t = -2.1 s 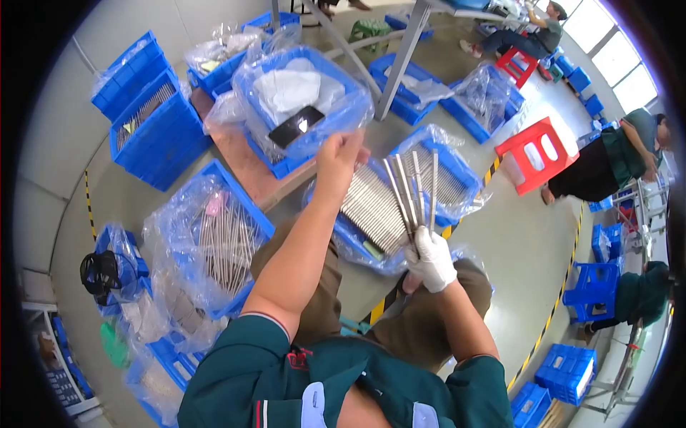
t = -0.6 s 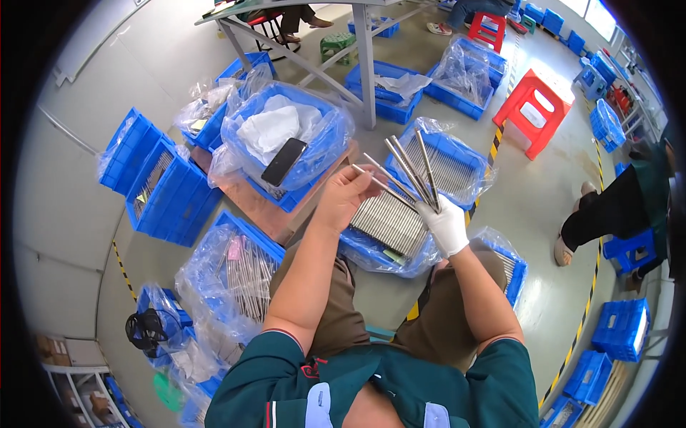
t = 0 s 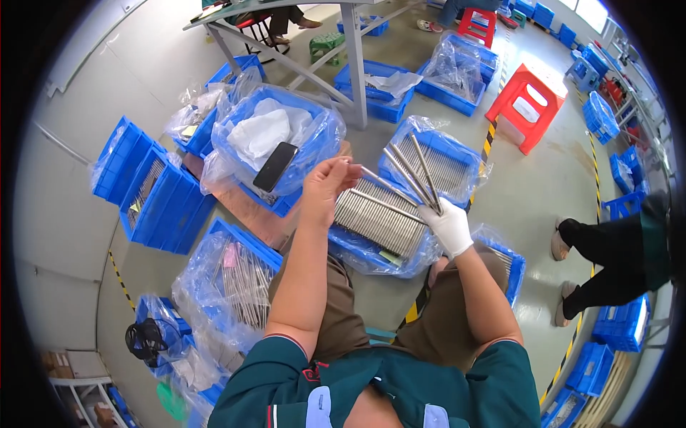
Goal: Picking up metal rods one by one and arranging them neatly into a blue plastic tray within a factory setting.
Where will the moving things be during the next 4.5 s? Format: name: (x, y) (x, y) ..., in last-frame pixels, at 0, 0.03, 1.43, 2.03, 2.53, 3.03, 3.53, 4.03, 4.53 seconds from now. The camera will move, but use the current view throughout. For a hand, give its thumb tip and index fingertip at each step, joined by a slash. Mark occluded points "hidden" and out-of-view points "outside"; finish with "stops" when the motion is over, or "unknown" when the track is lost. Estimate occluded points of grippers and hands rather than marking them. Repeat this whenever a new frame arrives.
bunch of metal rods: (408, 189) (407, 191) (394, 202) (386, 207) (383, 207) (380, 215) (376, 216) (379, 217) (374, 230)
small metal ring gauge: (354, 167) (355, 167) (326, 163) (352, 177) (326, 166) (349, 173) (355, 191) (360, 197) (346, 187)
left hand: (338, 161)/(348, 161) (345, 163)/(355, 162) (317, 162)/(330, 160) (346, 178)/(357, 173) (319, 166)/(333, 162) (341, 172)/(354, 169) (353, 195)/(360, 188) (357, 199)/(361, 192) (342, 193)/(352, 180)
right hand: (422, 207)/(424, 204) (420, 209)/(420, 205) (408, 218)/(404, 221) (400, 226)/(398, 229) (398, 229)/(397, 233) (398, 228)/(396, 241) (397, 227)/(397, 242) (399, 226)/(399, 242) (394, 240)/(397, 259)

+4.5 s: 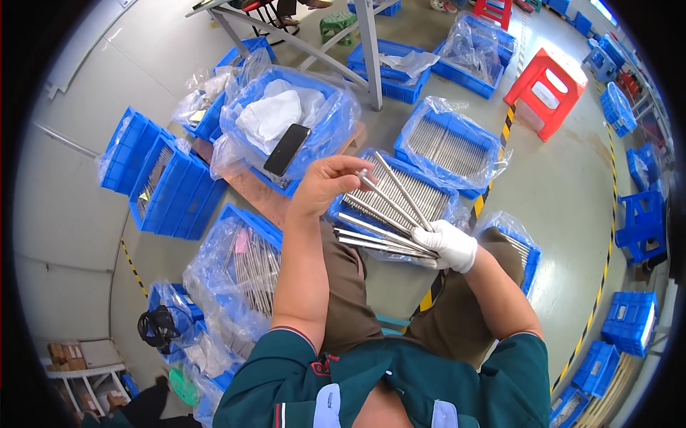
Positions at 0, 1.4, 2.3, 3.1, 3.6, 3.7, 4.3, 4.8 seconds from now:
bunch of metal rods: (392, 219) (388, 237) (391, 209) (399, 209) (401, 194) (401, 194) hidden hidden
small metal ring gauge: (362, 173) (346, 158) hidden (425, 203) (422, 196) (424, 195) (408, 187) (394, 175)
left hand: (358, 179)/(369, 165) (340, 161)/(352, 155) (443, 223)/(454, 232) (416, 204)/(431, 206) (414, 194)/(430, 199) (416, 195)/(432, 198) (404, 185)/(417, 188) (387, 175)/(400, 175)
right hand: (413, 231)/(416, 250) (409, 245)/(412, 267) (384, 214)/(382, 218) (403, 210)/(407, 210) (397, 194)/(405, 196) (399, 194)/(406, 196) (450, 158)/(456, 160) (427, 154)/(437, 159)

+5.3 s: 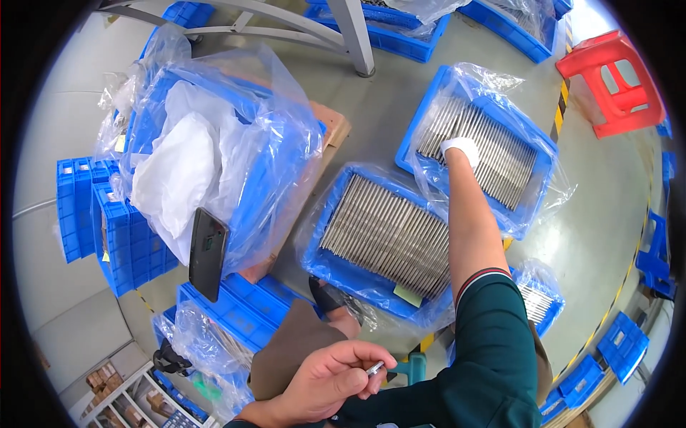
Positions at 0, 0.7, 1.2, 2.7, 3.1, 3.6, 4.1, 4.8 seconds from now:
bunch of metal rods: (463, 137) (465, 137) (546, 192) (438, 424) (436, 413) (410, 416) (416, 420) (396, 423)
small metal ring gauge: (375, 368) (377, 387) (372, 411) outside outside outside outside outside
left hand: (359, 374)/(388, 359) (364, 392)/(389, 378) (355, 415)/(381, 404) outside outside outside outside outside
right hand: (450, 145)/(458, 148) (465, 140)/(466, 157) (540, 216)/(537, 228) (447, 416)/(461, 405) (447, 408)/(457, 394) (426, 413)/(432, 399) (436, 416)/(448, 400) (422, 420)/(421, 403)

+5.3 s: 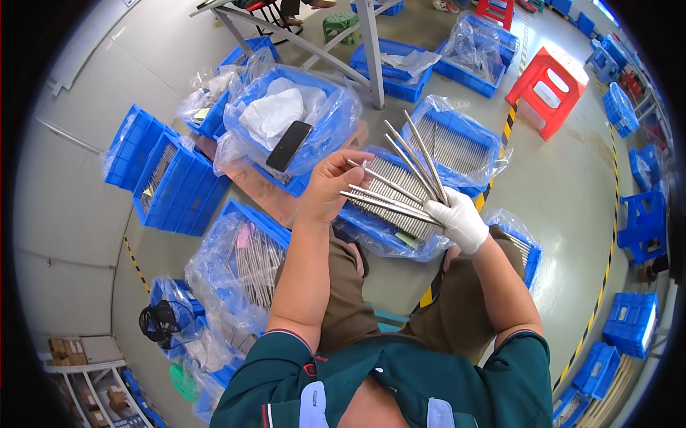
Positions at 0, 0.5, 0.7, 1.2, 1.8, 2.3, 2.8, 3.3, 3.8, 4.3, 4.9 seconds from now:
bunch of metal rods: (405, 183) (411, 180) (406, 188) (396, 200) (395, 200) (391, 203) (392, 202) (391, 202) (392, 201) (386, 221) (383, 217)
small metal ring gauge: (364, 164) (348, 153) (342, 149) (364, 156) (375, 170) (387, 185) (327, 144) (361, 160) (390, 180) (354, 153) (389, 182)
left hand: (358, 167)/(368, 158) (360, 168)/(365, 157) (333, 153)/(350, 143) (353, 159)/(373, 150) (369, 173)/(384, 160) (383, 193)/(395, 179) (319, 147)/(336, 139) (356, 164)/(369, 156) (384, 185)/(396, 173) (340, 154)/(364, 148) (378, 188)/(399, 177)
right hand: (425, 203)/(420, 199) (426, 201)/(423, 201) (425, 201)/(421, 208) (418, 209)/(422, 227) (416, 212)/(421, 230) (412, 214)/(418, 229) (414, 218)/(423, 234) (415, 217)/(420, 231) (416, 218)/(417, 234) (411, 236)/(414, 252) (409, 231)/(409, 248)

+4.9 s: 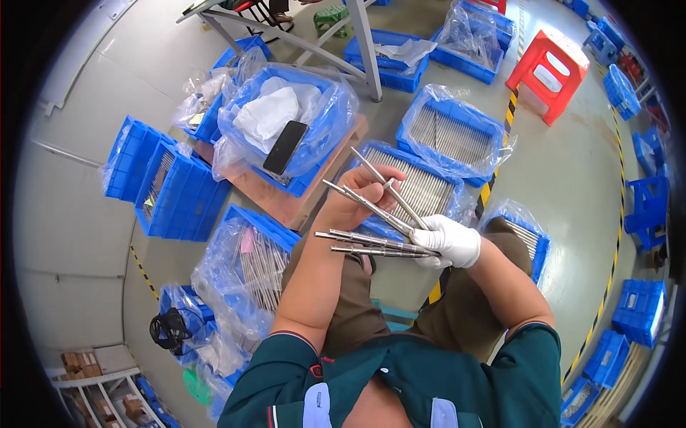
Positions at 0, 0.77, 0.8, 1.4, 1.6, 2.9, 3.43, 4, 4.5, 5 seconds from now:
bunch of metal rods: (385, 219) (451, 142) (454, 140) (458, 183) (435, 182) (471, 143) (431, 162) (424, 169) (421, 161) (419, 173)
small metal ring gauge: (389, 183) (419, 186) (423, 184) hidden hidden hidden (360, 148) (360, 154) (399, 169) (360, 149)
left hand: (378, 190)/(400, 176) (402, 175)/(427, 176) (414, 180)/(440, 181) (420, 186)/(425, 202) (387, 153)/(387, 165) (338, 141)/(358, 150) (347, 142)/(368, 142) (351, 150)/(364, 148) (395, 173)/(402, 165) (345, 146)/(358, 144)
right hand: (412, 234)/(414, 250) (431, 186)/(434, 200) (428, 184)/(431, 195) (503, 135)/(488, 129) (497, 148)/(474, 158) (470, 172)/(459, 188) (446, 191)/(453, 186) (441, 195)/(448, 190) (434, 189)/(438, 183) (436, 201)/(435, 203)

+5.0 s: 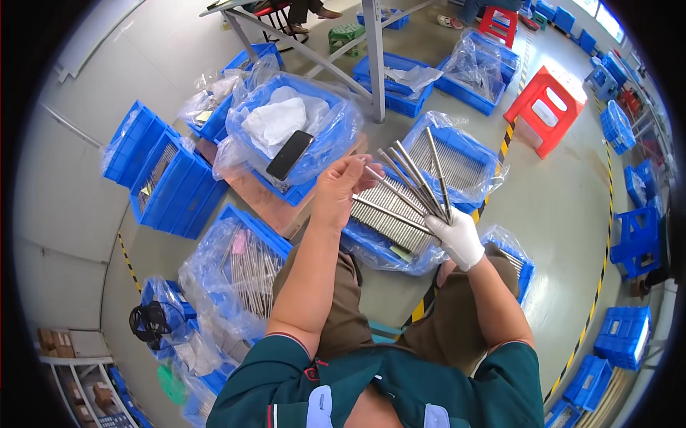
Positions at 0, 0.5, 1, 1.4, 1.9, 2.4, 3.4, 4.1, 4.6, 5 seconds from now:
bunch of metal rods: (415, 192) (412, 186) (403, 197) (400, 198) (398, 201) (393, 207) (391, 215) (385, 225) (386, 222) (384, 227)
small metal ring gauge: (364, 164) (397, 187) (356, 162) (357, 165) (359, 171) (370, 198) (357, 179) (347, 171) (373, 191) (332, 158)
left hand: (351, 159)/(362, 159) (394, 189)/(402, 182) (346, 161)/(362, 162) (350, 166)/(364, 162) (353, 176)/(363, 166) (363, 208)/(373, 190) (351, 183)/(362, 172) (336, 171)/(352, 164) (367, 194)/(379, 182) (321, 160)/(342, 152)
right hand: (428, 219)/(427, 220) (423, 211)/(422, 216) (418, 218)/(416, 225) (419, 221)/(416, 226) (417, 225)/(414, 227) (414, 224)/(410, 232) (412, 227)/(415, 243) (409, 237)/(405, 256) (410, 233)/(397, 252) (409, 239)/(405, 260)

